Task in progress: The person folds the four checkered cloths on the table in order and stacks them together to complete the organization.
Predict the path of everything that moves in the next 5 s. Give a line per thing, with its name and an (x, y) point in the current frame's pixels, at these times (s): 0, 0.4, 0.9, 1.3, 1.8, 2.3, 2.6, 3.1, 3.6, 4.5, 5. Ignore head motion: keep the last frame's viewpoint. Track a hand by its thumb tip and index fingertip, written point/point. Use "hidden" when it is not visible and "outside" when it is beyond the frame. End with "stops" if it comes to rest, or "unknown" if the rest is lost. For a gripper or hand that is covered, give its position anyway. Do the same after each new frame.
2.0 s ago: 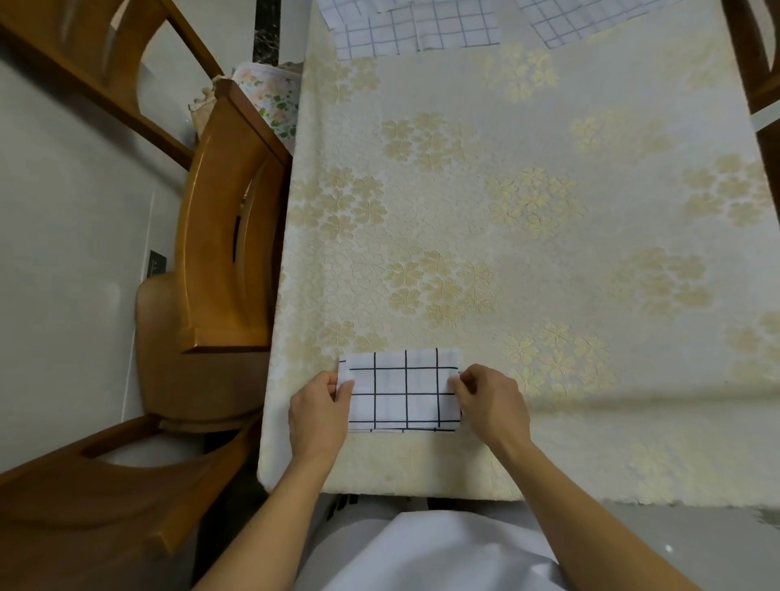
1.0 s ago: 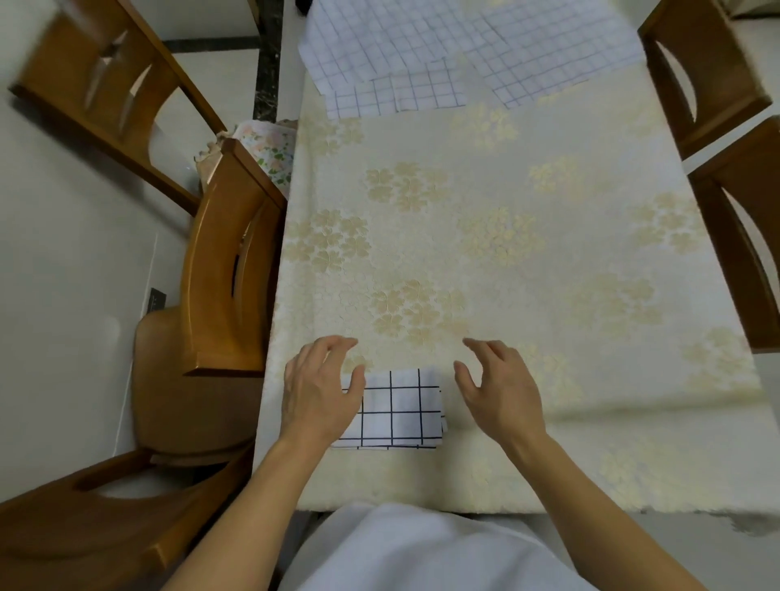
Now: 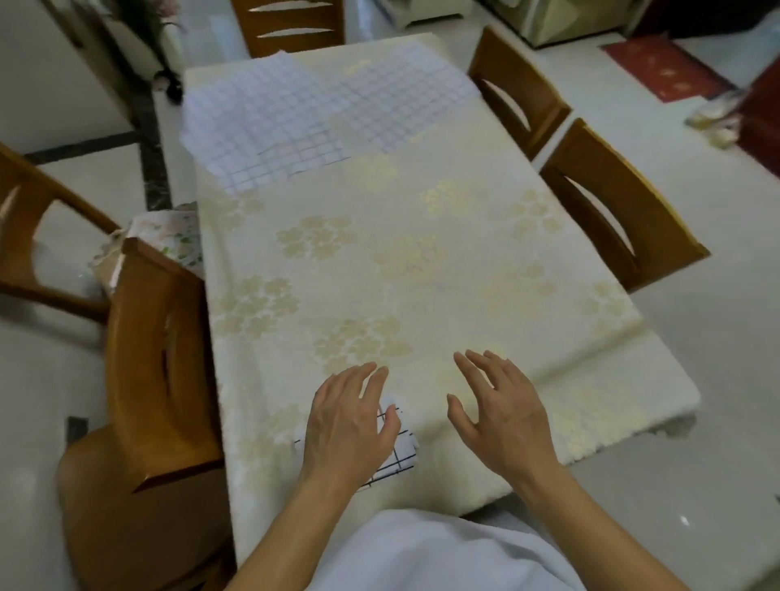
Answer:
left hand: (388, 407)/(380, 377) (488, 411)/(483, 379) (722, 471)/(717, 433) outside outside outside outside (774, 147)/(751, 137) (694, 114)/(678, 106) (567, 21)/(553, 20) outside
right hand: (456, 397)/(463, 360) (560, 437)/(575, 404) outside outside outside outside outside outside (724, 101)/(711, 93) (588, 15)/(580, 5) outside

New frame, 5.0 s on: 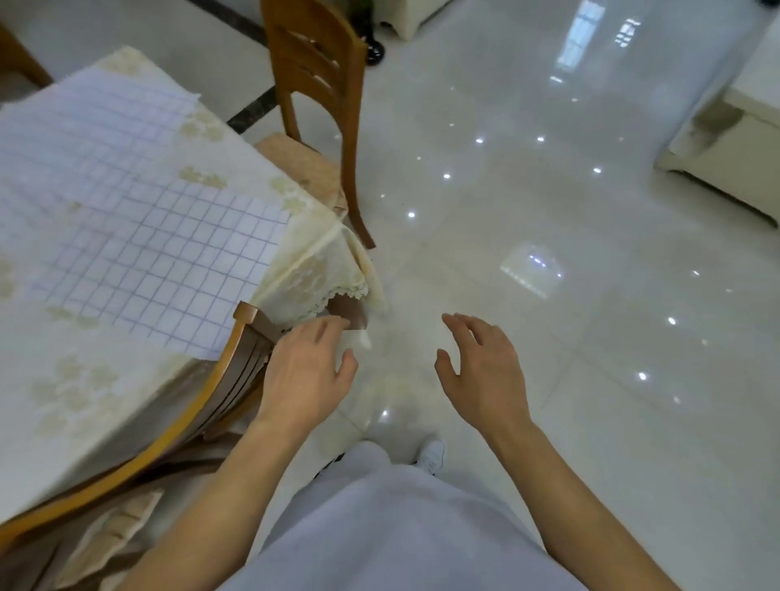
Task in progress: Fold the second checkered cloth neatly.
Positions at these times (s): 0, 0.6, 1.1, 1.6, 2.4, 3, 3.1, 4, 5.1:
white checkered cloth: (165, 263) (165, 263) (165, 263) (165, 263) (165, 263) (165, 263) (165, 263) (167, 256) (188, 242)
left hand: (345, 353)/(342, 330) (255, 299)/(243, 284) (190, 215)/(184, 212) (179, 185)/(169, 194) (245, 265)/(211, 252) (249, 276)/(221, 257) (244, 279)/(219, 256) (209, 319)/(189, 284) (217, 291)/(190, 266)
right hand: (447, 352)/(453, 320) (336, 265)/(325, 238) (258, 172)/(244, 153) (207, 133)/(200, 132) (251, 220)/(234, 228) (263, 261)/(234, 257) (262, 261)/(233, 256) (266, 230)/(243, 237) (244, 182)/(221, 193)

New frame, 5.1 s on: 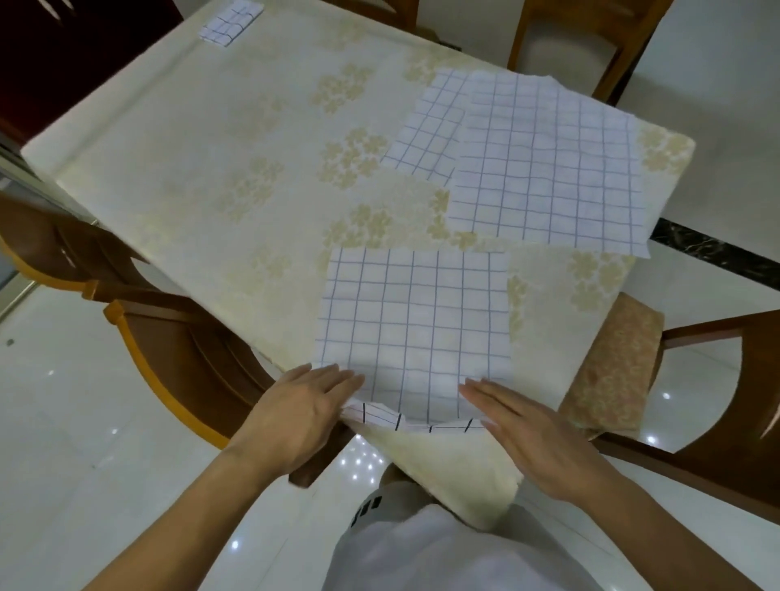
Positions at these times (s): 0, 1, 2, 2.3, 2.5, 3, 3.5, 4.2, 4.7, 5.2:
white checkered cloth: (414, 335) (421, 320) (415, 310) (415, 311) (417, 312) (415, 316) (413, 324) (417, 321) stops
left hand: (331, 424)/(357, 382) (372, 250)/(381, 241) (378, 360)/(375, 310) (370, 360)/(373, 314) (382, 356)/(387, 308) (388, 350)/(387, 305) (392, 299)/(387, 260) (384, 324)/(374, 283) (382, 322)/(369, 283) (338, 332)/(313, 311)
right hand: (486, 420)/(465, 386) (474, 258)/(466, 240) (437, 359)/(456, 310) (446, 371)/(465, 321) (437, 362)/(458, 313) (432, 348)/(455, 302) (441, 299)/(468, 262) (449, 330)/(478, 294) (450, 334)/(480, 297) (428, 316)/(417, 288)

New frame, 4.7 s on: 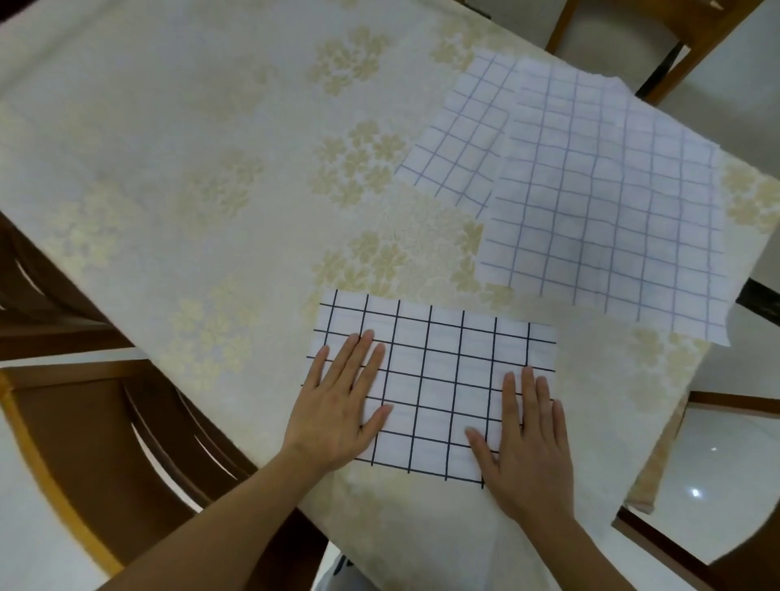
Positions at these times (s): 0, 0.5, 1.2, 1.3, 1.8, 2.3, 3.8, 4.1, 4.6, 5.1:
white checkered cloth: (429, 385) (431, 394) (419, 392) (417, 391) (401, 388) (367, 403) (412, 426) (415, 428) stops
left hand: (386, 403)/(373, 346) (327, 417)/(295, 381) (305, 412)/(295, 411) (298, 412)/(295, 409) (295, 389)/(284, 378) (241, 422)/(241, 405) (436, 479)/(425, 448) (398, 434)/(351, 404) (439, 452)/(376, 416) (474, 483)/(402, 441)
right hand: (475, 429)/(516, 379) (448, 402)/(435, 359) (315, 373)/(296, 371) (317, 373)/(300, 373) (302, 363)/(295, 359) (279, 344)/(265, 354) (478, 407)/(448, 399) (381, 400)/(362, 352) (394, 414)/(384, 350) (418, 407)/(418, 343)

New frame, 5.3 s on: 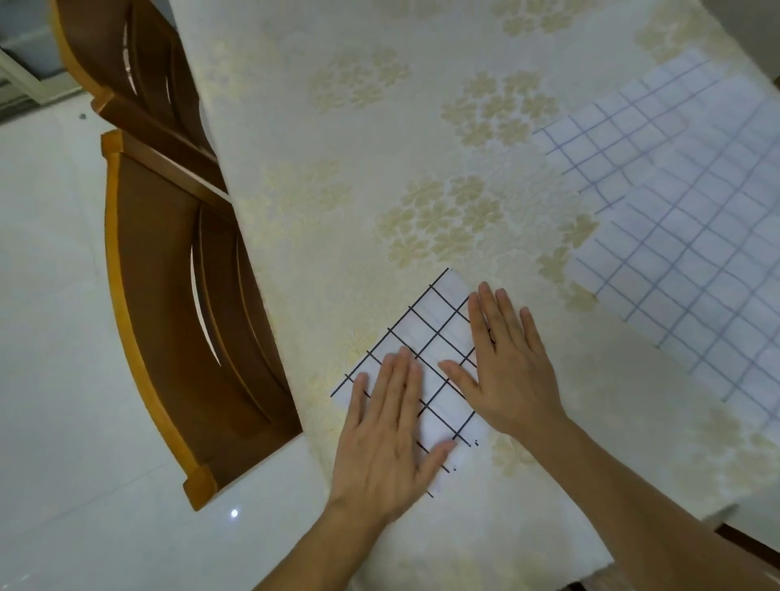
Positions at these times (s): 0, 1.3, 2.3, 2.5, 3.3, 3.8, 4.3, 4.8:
white checkered cloth: (433, 380) (436, 377) (439, 383) (449, 376) (471, 373) (459, 386) (465, 390) (466, 390)
left hand: (451, 433)/(410, 364) (455, 334)/(464, 282) (475, 310)/(478, 293) (482, 307)/(479, 293) (417, 332)/(459, 330) (378, 426)/(422, 390) (446, 377)/(469, 348) (463, 387)/(474, 331)
right hand: (446, 357)/(479, 299) (468, 351)/(516, 314) (495, 333)/(506, 332) (507, 320)/(508, 323) (509, 375)/(509, 333) (456, 448)/(455, 416) (488, 407)/(499, 381) (465, 393)/(515, 354)

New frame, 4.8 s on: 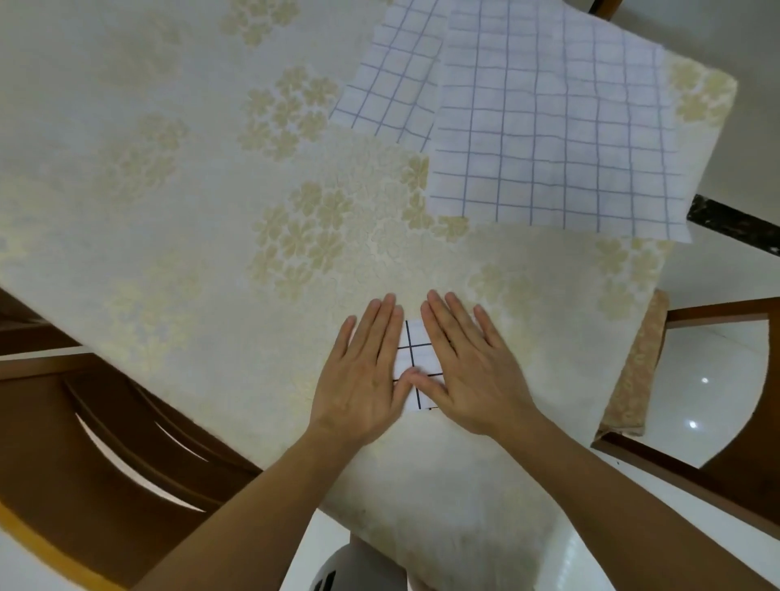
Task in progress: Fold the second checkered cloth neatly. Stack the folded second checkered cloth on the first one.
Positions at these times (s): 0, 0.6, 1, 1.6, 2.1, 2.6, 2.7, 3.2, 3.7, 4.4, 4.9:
white checkered cloth: (416, 363) (413, 364) (410, 364) (409, 366) (412, 368) (433, 350) (439, 359) (465, 422) outside outside outside
left hand: (411, 364)/(390, 312) (403, 371)/(383, 319) (361, 361)/(327, 321) (339, 367)/(329, 378) (341, 369)/(335, 378) (349, 353)/(338, 336) (353, 354)/(365, 354) (350, 395)/(366, 438) outside outside outside
right hand: (416, 367)/(433, 307) (420, 366)/(436, 311) (462, 363)/(488, 316) (465, 346)/(478, 356) (464, 346)/(472, 363) (505, 331)/(510, 314) (515, 336)/(511, 334) (563, 384)/(552, 422) (520, 534)/(523, 584) outside outside

